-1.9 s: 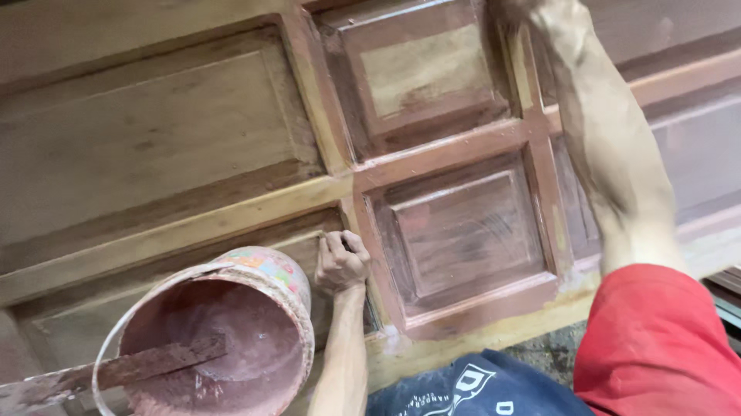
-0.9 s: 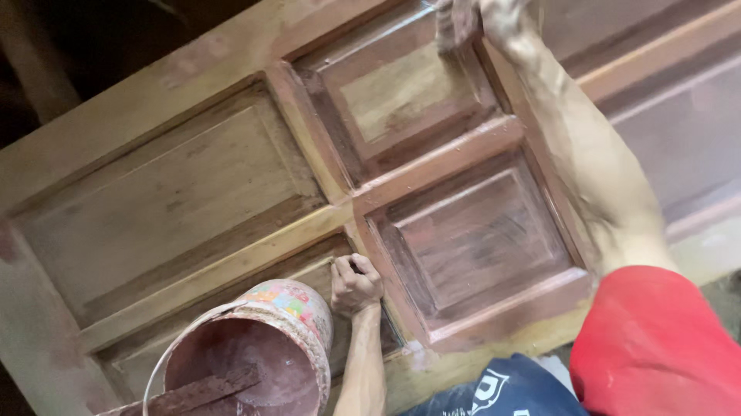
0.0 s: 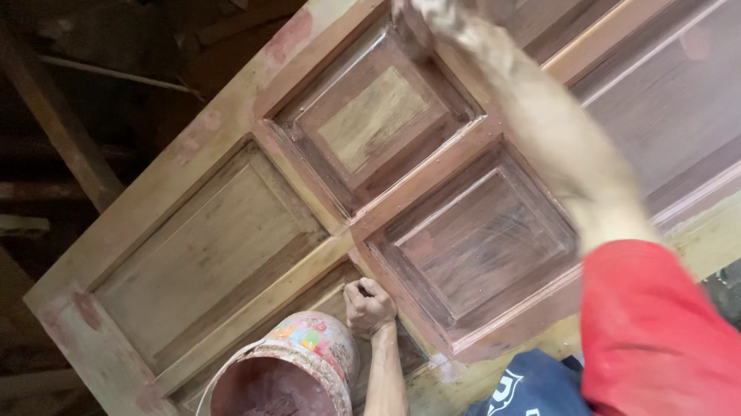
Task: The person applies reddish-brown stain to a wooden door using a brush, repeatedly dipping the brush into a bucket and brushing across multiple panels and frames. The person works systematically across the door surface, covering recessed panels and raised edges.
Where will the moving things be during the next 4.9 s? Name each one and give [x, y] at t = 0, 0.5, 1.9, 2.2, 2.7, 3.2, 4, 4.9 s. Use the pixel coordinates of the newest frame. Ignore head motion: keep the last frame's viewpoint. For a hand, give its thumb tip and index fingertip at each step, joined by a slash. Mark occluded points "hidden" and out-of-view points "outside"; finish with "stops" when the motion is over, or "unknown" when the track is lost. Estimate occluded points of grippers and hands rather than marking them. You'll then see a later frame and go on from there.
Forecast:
wooden-handled paintbrush: [411, 17] [421, 121] [359, 155] [440, 53] [358, 85] [297, 126] [288, 89] [482, 84]
right hand: [416, 26]/[434, 20] [426, 127]/[425, 115] [348, 152]/[360, 143] [418, 49]/[430, 41] [356, 62]/[364, 56] [298, 119]/[305, 113] [276, 76]/[279, 69] [473, 99]/[480, 87]

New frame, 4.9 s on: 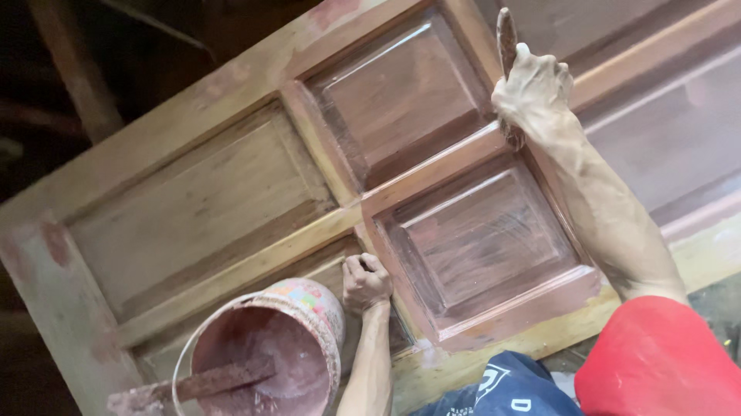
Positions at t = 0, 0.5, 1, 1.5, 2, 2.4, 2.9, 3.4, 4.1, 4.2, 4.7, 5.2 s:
wooden-handled paintbrush: [509, 81] [343, 116] [334, 141] [389, 50] [417, 107] [375, 63] [512, 110] [412, 185] [377, 271] [396, 292] [381, 348] [426, 345]
paint-stained plastic bucket with stir stick: [266, 352] [266, 352] [266, 352] [266, 352] [266, 352] [266, 352] [266, 352] [266, 352] [266, 352] [266, 352] [295, 328] [329, 350]
left hand: [364, 255]/[363, 263] [361, 252]/[360, 259] [362, 254]/[361, 260] [357, 260]/[358, 267] [358, 260]/[356, 268] [357, 264]/[355, 270] [361, 259]/[358, 266] [365, 263]/[364, 269] [387, 343]/[377, 336] [367, 385]/[353, 374] [228, 373]/[215, 365] [299, 359]/[306, 391]
right hand: [498, 93]/[507, 83] [335, 116]/[337, 105] [319, 135]/[327, 125] [372, 25]/[386, 24] [410, 96]/[402, 102] [364, 47]/[366, 57] [501, 105]/[518, 101] [403, 182]/[419, 175] [368, 271]/[382, 260] [392, 288]/[407, 279] [390, 344]/[392, 346] [426, 341]/[432, 326]

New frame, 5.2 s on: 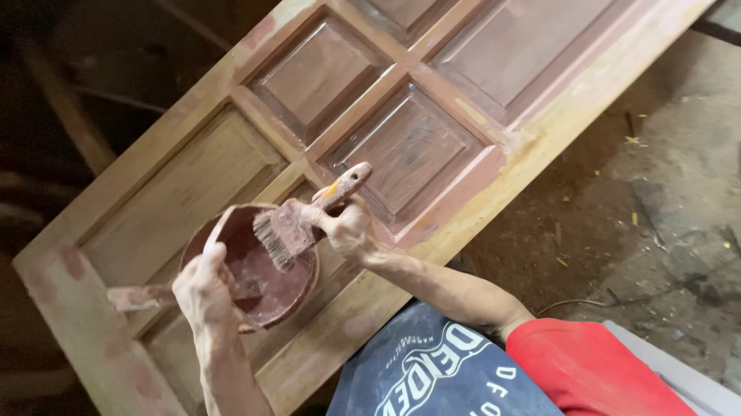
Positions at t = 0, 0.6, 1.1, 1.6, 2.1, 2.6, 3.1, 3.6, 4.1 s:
wooden-handled paintbrush: [308, 217] [414, 95] [415, 111] [395, 134] [306, 240] [235, 324] [315, 265] [249, 316] [316, 265]
paint-stained plastic bucket with stir stick: [252, 266] [372, 138] [389, 140] [385, 171] stops
left hand: [210, 247]/[219, 272] [342, 104]/[353, 121] [388, 103]/[398, 115] [317, 191]/[311, 196] [255, 324]/[256, 323] [227, 375]/[228, 375] [234, 370]/[234, 371] [237, 382]/[241, 382] [235, 390]/[236, 391]
right hand: [301, 207]/[312, 205] [406, 90]/[414, 84] [405, 110]/[410, 101] [397, 129]/[400, 124] [346, 211]/[351, 196] [228, 329]/[233, 312] [315, 257]/[308, 256] [241, 315]/[246, 310] [305, 265]/[307, 261]

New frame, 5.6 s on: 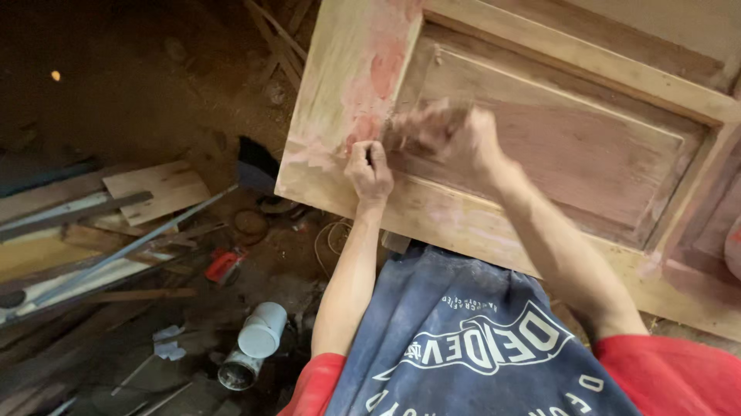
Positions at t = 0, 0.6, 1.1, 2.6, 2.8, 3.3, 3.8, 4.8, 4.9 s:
wooden-handled paintbrush: [426, 125] [431, 138] [681, 217] outside outside outside [559, 103] [488, 70] [552, 89]
left hand: [375, 143]/[377, 145] [385, 145]/[386, 148] [396, 152]/[389, 157] [616, 255]/[604, 251] [624, 253]/[614, 250] [512, 200]/[504, 201] [465, 183]/[457, 185] [467, 189]/[464, 190] [475, 190]/[468, 191]
right hand: [433, 125]/[439, 138] [428, 163]/[424, 169] [677, 207]/[678, 211] outside outside [726, 205]/outside [554, 101]/[558, 98] [480, 70]/[487, 67] [544, 85]/[559, 86]

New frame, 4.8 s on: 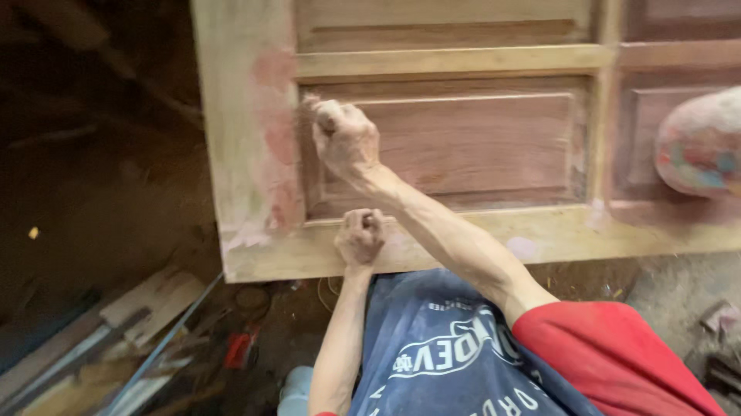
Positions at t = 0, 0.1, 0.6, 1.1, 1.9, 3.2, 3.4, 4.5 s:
wooden-handled paintbrush: [324, 118] [390, 109] [559, 70] [304, 73] [437, 85] [551, 101] [401, 90] [653, 122]
left hand: [372, 212]/[369, 215] [378, 211]/[372, 214] [375, 209]/[371, 214] [374, 208]/[370, 215] [379, 214]/[374, 222] [376, 207]/[372, 213] [381, 207]/[374, 212] [482, 210]/[474, 213]
right hand: [318, 120]/[320, 117] [383, 109]/[396, 104] [557, 57]/[559, 70] [291, 81]/[298, 72] [418, 87]/[435, 85] [554, 76]/[546, 88] [390, 92]/[392, 80] [645, 103]/[657, 111]

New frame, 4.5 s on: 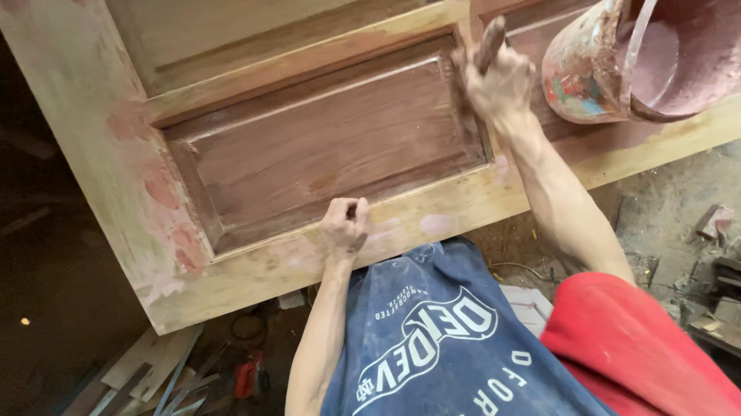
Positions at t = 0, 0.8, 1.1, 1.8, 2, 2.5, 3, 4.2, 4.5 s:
wooden-handled paintbrush: [477, 67] [492, 37] [536, 147] [468, 145] [465, 64] [389, 68] [458, 72] [389, 193] [416, 174]
left hand: [362, 200]/[358, 205] [379, 195]/[372, 202] [379, 195]/[372, 204] [378, 194]/[373, 203] [377, 192]/[372, 201] [373, 194]/[369, 202] [374, 199]/[369, 207] [314, 228]/[314, 236] [310, 228]/[310, 236]
right hand: [460, 52]/[477, 55] [491, 27]/[496, 30] [524, 148]/[527, 142] [473, 156]/[469, 142] [470, 80]/[460, 72] [390, 81]/[388, 73] [461, 63]/[465, 63] [398, 198]/[392, 208] [404, 175]/[405, 172]

